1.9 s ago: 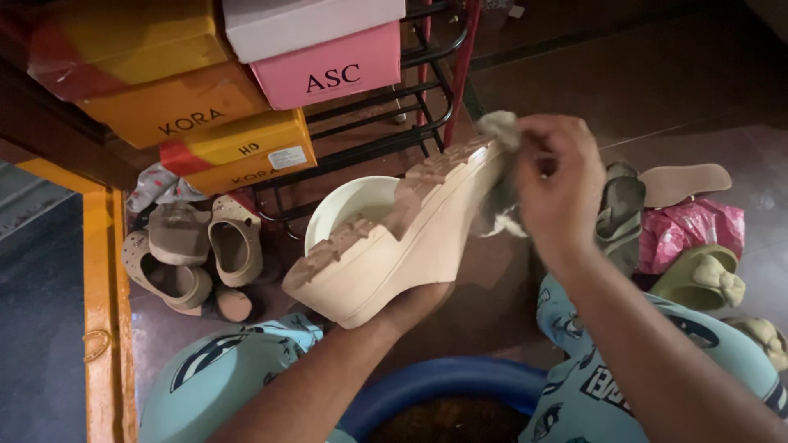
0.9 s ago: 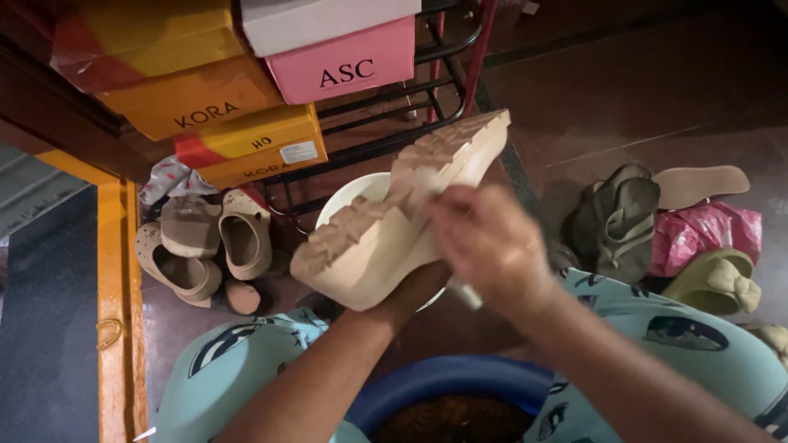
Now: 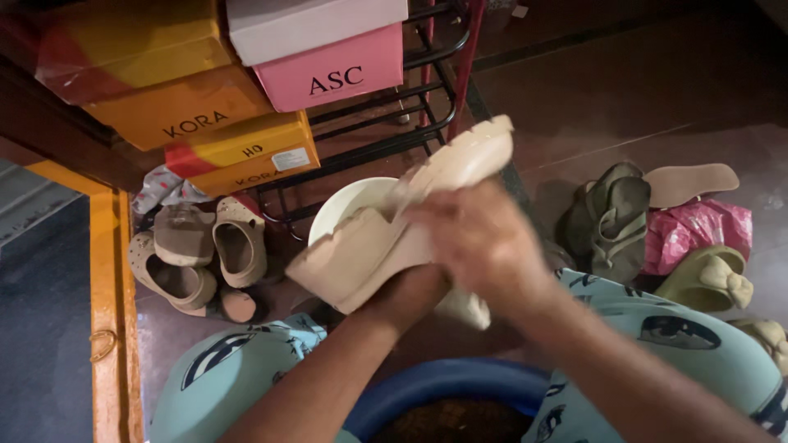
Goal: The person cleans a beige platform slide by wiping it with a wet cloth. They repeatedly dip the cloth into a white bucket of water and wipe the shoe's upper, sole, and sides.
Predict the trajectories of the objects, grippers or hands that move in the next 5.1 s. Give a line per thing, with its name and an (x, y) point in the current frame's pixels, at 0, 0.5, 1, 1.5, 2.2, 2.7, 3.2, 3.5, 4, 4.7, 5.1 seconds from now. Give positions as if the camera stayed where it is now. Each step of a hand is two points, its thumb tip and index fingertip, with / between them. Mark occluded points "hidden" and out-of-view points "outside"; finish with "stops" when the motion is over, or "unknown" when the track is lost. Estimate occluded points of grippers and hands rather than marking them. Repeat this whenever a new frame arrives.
beige platform slide: (392, 224) (438, 202) (457, 186) (423, 193) (438, 200) (393, 184) (421, 173) (450, 148) (439, 143) (441, 159) (462, 142)
off-white wet cloth: (465, 305) (513, 208) (459, 299) (475, 261) (497, 211) (486, 201) (446, 205) (459, 243) (628, 139) (488, 205) (457, 155)
left hand: (425, 223)/(441, 207) (461, 222)/(469, 209) (374, 186)/(460, 181) (377, 173)/(425, 161) (403, 183)/(447, 172) (421, 176)/(428, 173) (369, 163)/(397, 153) (389, 148)/(420, 137) (380, 143)/(405, 135) (373, 147)/(425, 142) (351, 149)/(442, 139)
right hand: (433, 228)/(416, 216) (542, 134)/(535, 125) (440, 226)/(422, 202) (483, 184)/(463, 165) (513, 136)/(506, 117) (497, 146)/(484, 124) (440, 211)/(435, 202) (484, 198)/(478, 193) (707, 71)/(729, 50) (498, 154)/(470, 92) (466, 203)/(441, 159)

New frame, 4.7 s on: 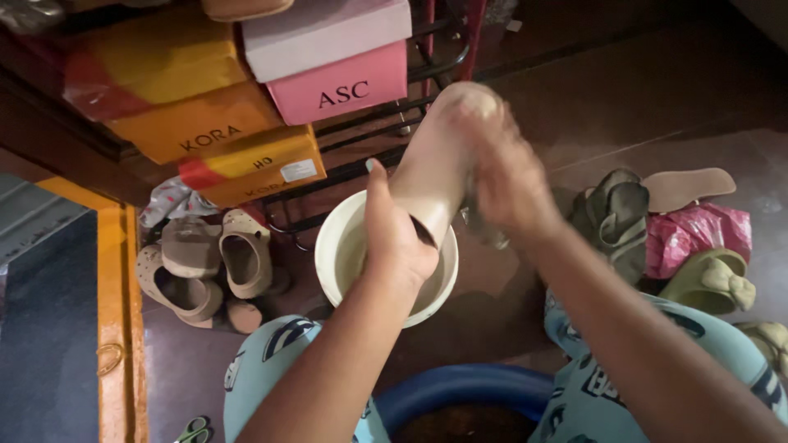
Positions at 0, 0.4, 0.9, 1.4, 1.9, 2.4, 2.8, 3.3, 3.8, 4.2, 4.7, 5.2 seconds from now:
beige platform slide: (437, 172) (456, 156) (442, 156) (456, 176) (400, 167) (458, 205) (491, 223) (526, 209) (481, 198) (481, 191) (454, 198) (469, 178)
off-white wet cloth: (483, 215) (451, 168) (412, 203) (513, 163) (429, 235) (584, 287) (583, 255) (591, 245) (591, 141) (524, 188) (473, 246) (500, 232)
left hand: (372, 163)/(421, 156) (351, 165)/(437, 153) (358, 165)/(408, 173) (403, 175)/(437, 165) (347, 190)/(375, 173) (372, 168)/(439, 193) (385, 178)/(460, 210) (458, 296)/(463, 256) (463, 260)/(445, 225) (461, 260)/(434, 213) (432, 244)/(422, 223) (428, 230)/(437, 228)
right hand: (491, 167)/(461, 109) (462, 214)/(436, 172) (442, 246)/(414, 212) (537, 140)/(531, 87) (433, 242)/(429, 208) (518, 212)/(547, 87) (541, 228)/(532, 125) (606, 117)/(583, 145) (617, 134)/(612, 99) (536, 144)/(549, 133) (476, 226)/(464, 210) (427, 320)/(411, 316)

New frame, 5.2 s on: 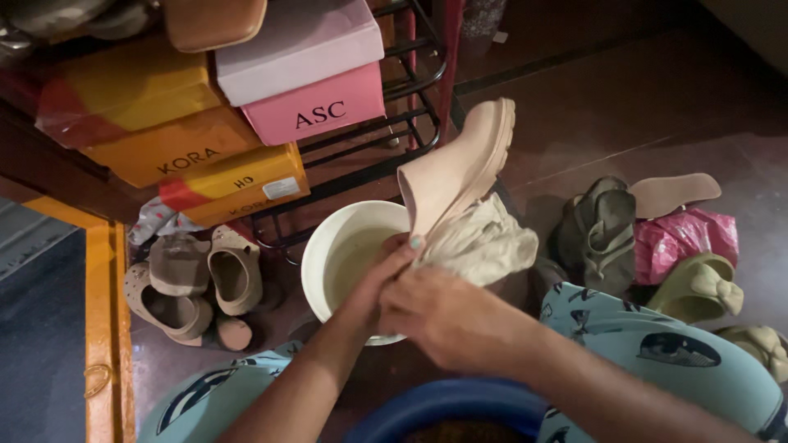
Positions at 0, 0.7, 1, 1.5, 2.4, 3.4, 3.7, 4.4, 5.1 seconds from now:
beige platform slide: (453, 191) (430, 173) (426, 164) (448, 169) (482, 222) (447, 198) (476, 222) (491, 250) (477, 215)
off-white wet cloth: (483, 246) (595, 296) (439, 356) (431, 313) (564, 217) (471, 312) (525, 234) (541, 266) (517, 274)
left hand: (412, 245)/(423, 241) (405, 229)/(401, 212) (401, 219)/(401, 208) (412, 229)/(410, 211) (445, 267)/(437, 238) (419, 251)/(417, 235) (443, 269)/(427, 236) (463, 283)/(450, 253) (415, 245)/(410, 220)
right hand: (411, 338)/(394, 334) (529, 178)/(508, 165) (415, 303)/(401, 275) (449, 250)/(444, 233) (571, 145)/(566, 136) (454, 246)/(446, 229) (533, 157)/(532, 143) (553, 163)/(544, 148) (566, 163)/(545, 175)

